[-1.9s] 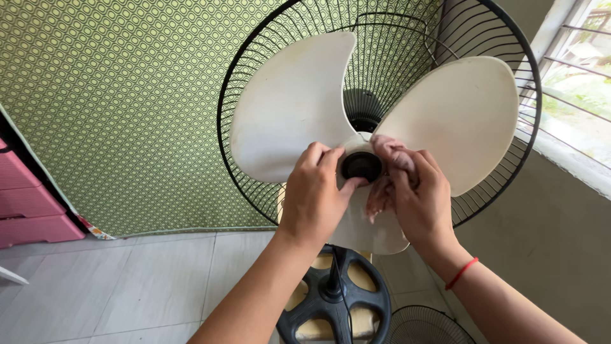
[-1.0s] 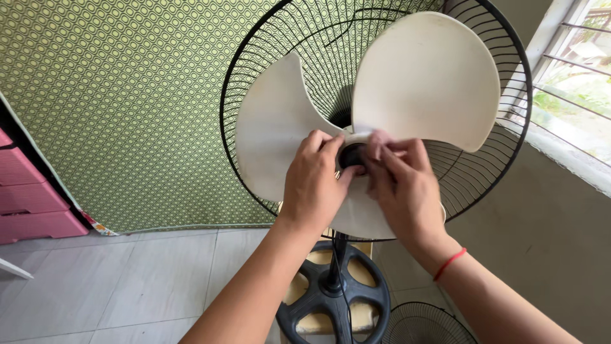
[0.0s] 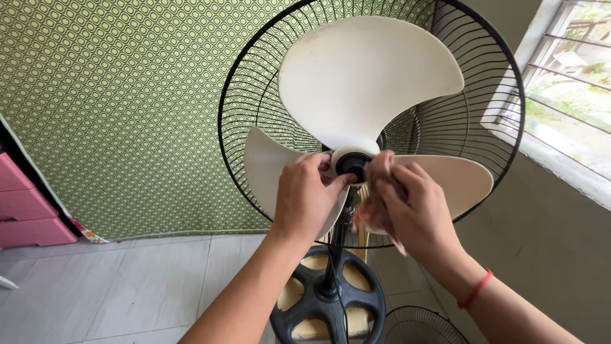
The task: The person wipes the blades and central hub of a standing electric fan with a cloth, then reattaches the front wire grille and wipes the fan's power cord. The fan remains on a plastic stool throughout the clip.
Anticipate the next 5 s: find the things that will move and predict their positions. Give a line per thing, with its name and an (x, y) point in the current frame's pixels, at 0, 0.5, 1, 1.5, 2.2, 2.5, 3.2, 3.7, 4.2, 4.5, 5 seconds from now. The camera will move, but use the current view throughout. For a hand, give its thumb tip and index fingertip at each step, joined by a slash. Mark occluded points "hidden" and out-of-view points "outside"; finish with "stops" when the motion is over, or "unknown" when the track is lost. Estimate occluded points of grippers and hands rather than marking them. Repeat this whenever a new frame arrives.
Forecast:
white three-blade fan propeller: (354, 165) (347, 168) (347, 168) (367, 161) (368, 162) (371, 161) (377, 157) (379, 153) (382, 162) (383, 163) (378, 160)
pinkish-brown cloth: (378, 189) (381, 128) (307, 150) (374, 41) (293, 61) (308, 38) (267, 80) (276, 73) (265, 157) (297, 139) (294, 164)
left hand: (352, 176)/(337, 165) (301, 118)/(275, 95) (296, 142)/(301, 129) (305, 78)/(292, 54) (291, 84)/(294, 49) (289, 95)/(285, 57) (277, 104)/(275, 65) (265, 136)/(262, 108) (261, 172)/(266, 156) (252, 170)/(254, 147) (258, 155)/(252, 136)
right hand: (380, 180)/(380, 171) (385, 104)/(382, 96) (324, 117)/(314, 116) (365, 14)/(376, 20) (287, 72)/(291, 48) (297, 40)/(297, 23) (260, 80)/(263, 65) (264, 75)/(262, 63) (258, 164)/(253, 144) (299, 122)/(296, 133) (308, 141)/(292, 144)

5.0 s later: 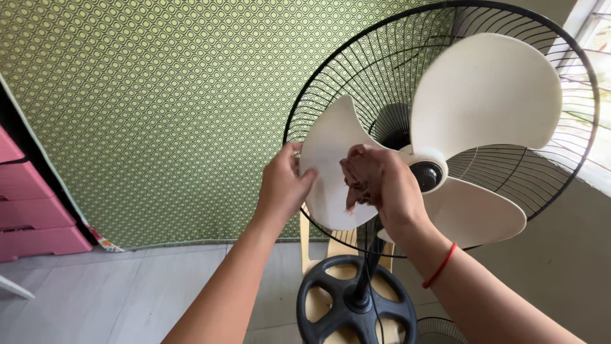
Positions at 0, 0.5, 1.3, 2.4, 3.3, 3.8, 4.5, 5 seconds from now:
pinkish-brown cloth: (361, 176) (364, 176) (333, 139) (342, 134) (350, 139) (339, 127) (372, 139) (379, 134)
left hand: (318, 166)/(310, 147) (310, 169)/(305, 154) (319, 149)/(322, 136) (323, 150)/(323, 133) (323, 146)/(328, 134) (323, 154)/(327, 144) (329, 134)/(342, 134) (315, 152)/(337, 158)
right hand: (377, 153)/(358, 156) (362, 159)/(357, 162) (325, 138)/(332, 130) (336, 130)/(339, 122) (348, 121)/(335, 123) (334, 119)/(335, 110) (372, 136)/(376, 127) (377, 130)/(375, 114)

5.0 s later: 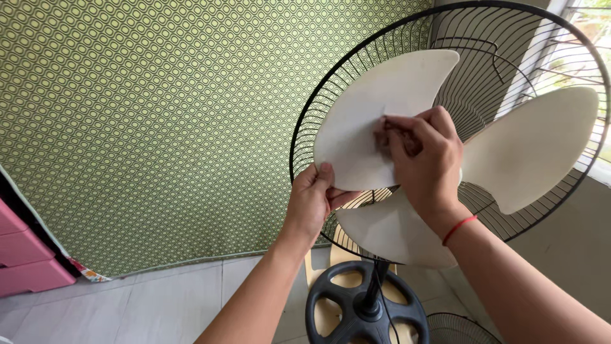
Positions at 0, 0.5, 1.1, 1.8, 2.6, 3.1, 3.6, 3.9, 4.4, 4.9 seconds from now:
pinkish-brown cloth: (396, 140) (393, 142) (358, 207) (349, 158) (346, 136) (333, 165) stops
left hand: (326, 163)/(349, 167) (328, 162)/(352, 171) (325, 196)/(324, 180) (322, 177)/(319, 144) (324, 190)/(319, 163) (326, 176)/(324, 149) (326, 179)/(324, 154) stops
right hand: (393, 136)/(391, 119) (387, 141)/(384, 138) (358, 199)/(359, 195) (345, 155)/(348, 152) (338, 130)/(347, 126) (331, 162)/(330, 140) (332, 165)/(335, 137) (332, 167)/(333, 140) (330, 167)/(331, 139) (331, 168)/(329, 146)

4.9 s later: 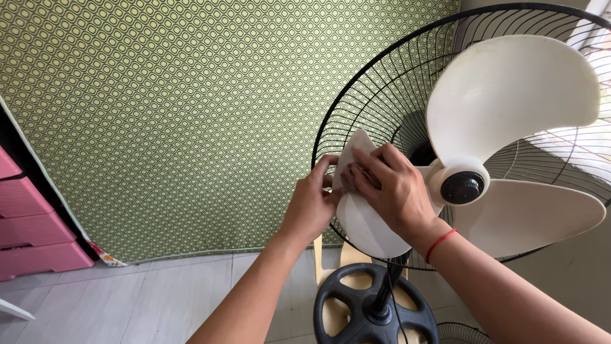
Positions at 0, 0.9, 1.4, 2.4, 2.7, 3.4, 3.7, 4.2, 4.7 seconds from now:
pinkish-brown cloth: (357, 177) (346, 177) (356, 228) (367, 233) (365, 227) (362, 223) (361, 198) (365, 194) (374, 184)
left hand: (348, 188)/(345, 163) (339, 181)/(343, 150) (342, 181)/(341, 165) (333, 187)/(336, 184) (334, 181)/(338, 178) (330, 184)/(339, 182) (330, 174)/(342, 181) (330, 178)/(342, 186) (330, 180)/(341, 190)
right hand: (354, 175)/(354, 153) (337, 176)/(344, 169) (348, 226)/(353, 223) (359, 226)/(362, 216) (356, 222)/(361, 212) (354, 219)/(359, 209) (353, 190)/(361, 187) (355, 191)/(364, 183) (361, 180)/(373, 174)

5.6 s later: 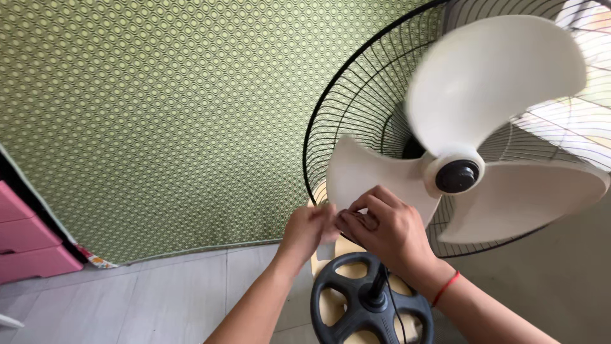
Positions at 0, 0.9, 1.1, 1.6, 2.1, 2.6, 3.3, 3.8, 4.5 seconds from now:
pinkish-brown cloth: (356, 222) (393, 220) (388, 220) (395, 225) (398, 225) (398, 227) (398, 227) (411, 233) (410, 233)
left hand: (330, 201)/(337, 216) (342, 178)/(338, 174) (347, 199)/(349, 188) (363, 160)/(360, 150) (371, 166)/(357, 160) (374, 168)/(357, 163) (366, 169)/(354, 159) (355, 204)/(354, 204) (385, 197)/(339, 169)
right hand: (343, 220)/(356, 213) (387, 185)/(389, 188) (384, 191)/(386, 191) (389, 204)/(393, 200) (389, 202)/(394, 200) (388, 204)/(393, 201) (392, 205)/(399, 202) (409, 214)/(413, 209) (399, 223)/(405, 217)

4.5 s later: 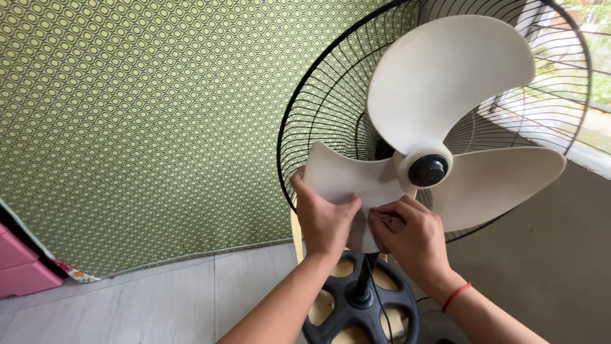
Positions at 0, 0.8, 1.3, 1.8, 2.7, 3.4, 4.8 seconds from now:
pinkish-brown cloth: (385, 226) (388, 222) (376, 217) (354, 203) (341, 255) (338, 175) (329, 245)
left hand: (358, 193)/(313, 168) (358, 190)/(316, 173) (314, 190)/(324, 191) (307, 182)/(322, 195) (314, 242)/(313, 245) (294, 205)/(307, 198) (301, 178)/(303, 182)
right hand: (374, 218)/(379, 211) (375, 218)/(379, 211) (365, 215)/(365, 203) (342, 198)/(350, 198) (343, 222)/(338, 215) (338, 188)/(340, 164) (325, 254)/(319, 236)

